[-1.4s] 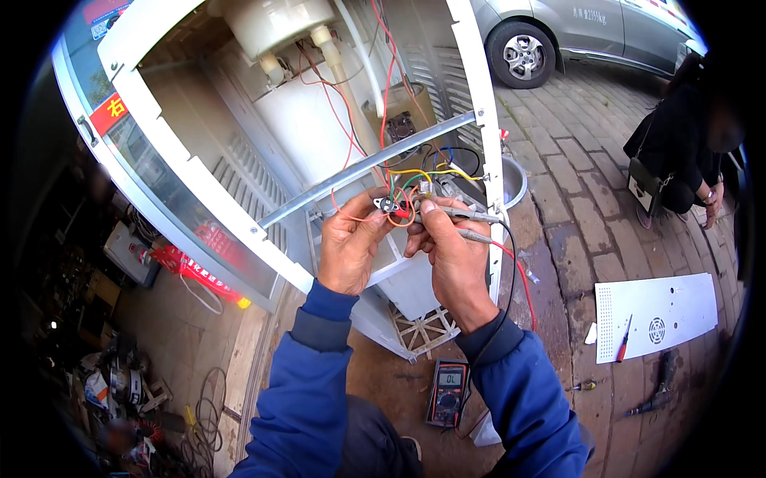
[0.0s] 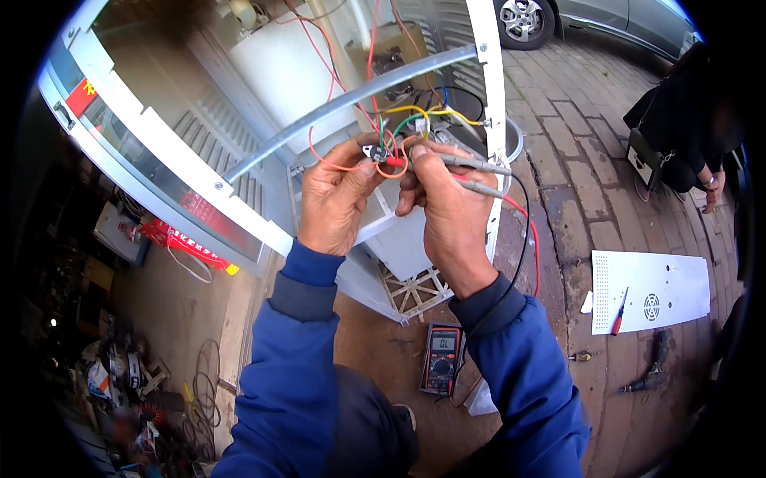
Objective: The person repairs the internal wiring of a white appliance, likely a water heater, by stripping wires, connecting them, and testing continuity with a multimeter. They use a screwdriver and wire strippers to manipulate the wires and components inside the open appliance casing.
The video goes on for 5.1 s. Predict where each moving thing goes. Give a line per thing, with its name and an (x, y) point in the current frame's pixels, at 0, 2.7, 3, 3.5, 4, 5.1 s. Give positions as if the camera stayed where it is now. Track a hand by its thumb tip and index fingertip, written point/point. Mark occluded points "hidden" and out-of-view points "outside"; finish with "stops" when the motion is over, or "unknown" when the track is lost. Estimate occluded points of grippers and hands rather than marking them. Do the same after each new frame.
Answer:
red-handled screwdriver: (620, 314) (634, 308) (625, 304) (613, 268) (584, 191) (508, 278)
pair of multimeter test probes: (474, 174) (532, 368) stops
small thermostat switch with wires: (376, 153) hidden (383, 125) stops
right hand: (418, 145)/(406, 147) (621, 320)/(624, 323) (618, 312)/(620, 309) (603, 285)/(605, 287) (544, 248)/(550, 260) (526, 295)/(509, 295)

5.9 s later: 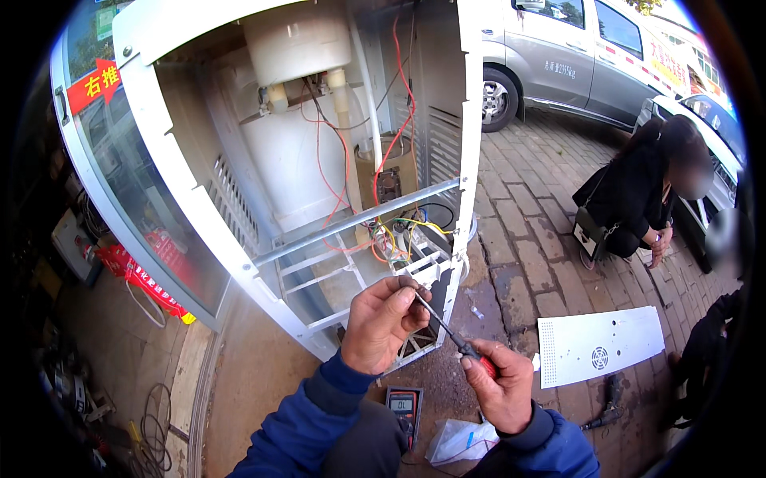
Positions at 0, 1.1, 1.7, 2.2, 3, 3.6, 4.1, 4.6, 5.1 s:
red-handled screwdriver: (463, 344) (481, 332) (486, 333) (484, 331) (475, 290) (454, 259) (450, 251) (439, 241) (416, 229)
small thermostat switch with wires: (378, 232) (378, 232) (374, 227) (382, 221) (387, 185) stops
left hand: (403, 293)/(411, 287) (335, 249)/(333, 235) (374, 238)/(360, 213) (378, 232)/(375, 207) (383, 211)/(378, 187) (387, 215)/(384, 189) (388, 219)/(386, 189) (388, 218)/(387, 189) (379, 213)/(370, 188)
right hand: (465, 365)/(467, 352) (479, 361)/(497, 342) (486, 359)/(502, 342) (485, 358)/(499, 342) (476, 319)/(489, 301) (454, 285)/(468, 265) (451, 277)/(464, 257) (446, 275)/(451, 248) (402, 265)/(414, 247)

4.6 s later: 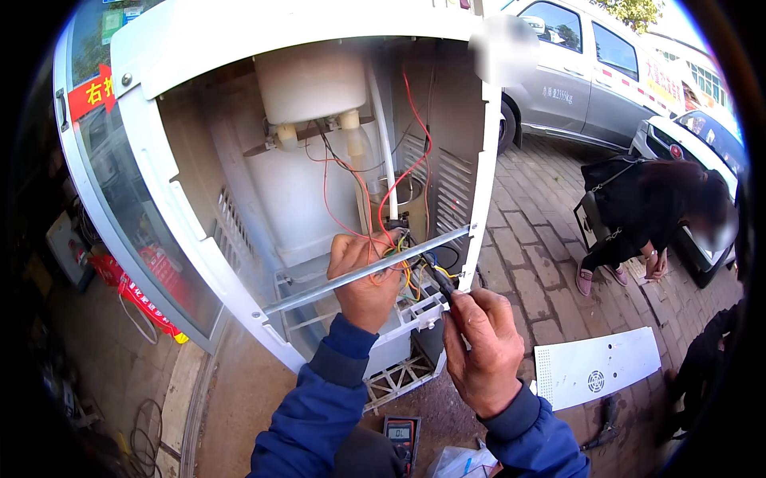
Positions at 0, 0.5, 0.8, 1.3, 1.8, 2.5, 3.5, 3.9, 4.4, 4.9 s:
red-handled screwdriver: (446, 288) (427, 280) (431, 275) (428, 275) (426, 274) (436, 285) (432, 274) (430, 281) (424, 275) (419, 271)
left hand: (394, 260)/(394, 233) (384, 254)/(376, 230) (368, 273)/(358, 251) (370, 290)/(360, 271) (380, 266)/(370, 250) (387, 246)/(376, 234) (393, 252)/(390, 228) stops
right hand: (452, 320)/(459, 296) (413, 314)/(425, 299) (407, 314)/(421, 297) (406, 302)/(426, 299) (400, 300)/(422, 300) (429, 300)/(440, 290) (430, 301)/(443, 284) (432, 310)/(439, 290) (423, 310)/(430, 290) (419, 306)/(433, 292)

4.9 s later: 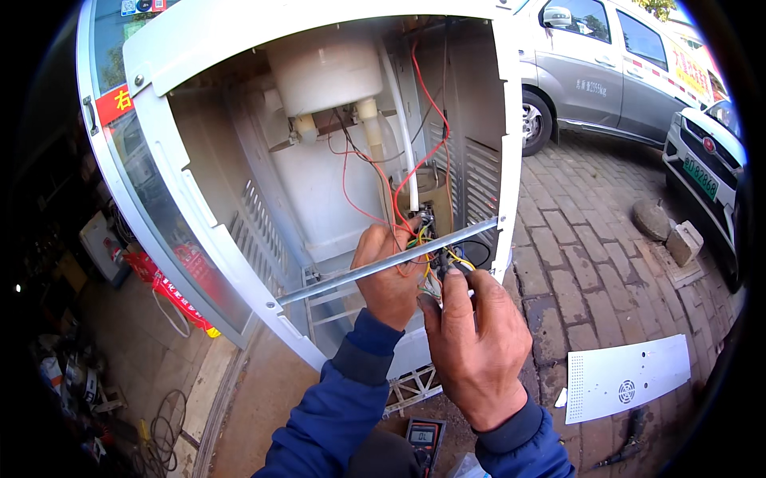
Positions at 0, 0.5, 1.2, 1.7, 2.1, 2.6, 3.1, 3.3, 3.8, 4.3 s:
red-handled screwdriver: (445, 265) (453, 271) (457, 274) (447, 268) (451, 273) (440, 268) (445, 268) (446, 273) (507, 317) (604, 445)
small thermostat switch with wires: (424, 217) (425, 215) (422, 219) (420, 218) (420, 219) (421, 217) (415, 221) (411, 229) (411, 229) hidden
left hand: (425, 249)/(416, 221) (426, 248)/(418, 220) (426, 249)/(417, 220) (427, 249)/(417, 219) (425, 249)/(417, 218) (425, 249)/(418, 220) (423, 249)/(410, 221) (408, 254)/(390, 233) (397, 257)/(390, 247) (498, 441)/(503, 431)
right hand: (444, 303)/(459, 289) (447, 303)/(461, 282) (451, 305)/(467, 283) (437, 302)/(450, 284) (447, 306)/(456, 283) (432, 291)/(450, 279) (447, 299)/(448, 279) (451, 300)/(449, 286) (515, 341)/(518, 328) (604, 442)/(609, 444)

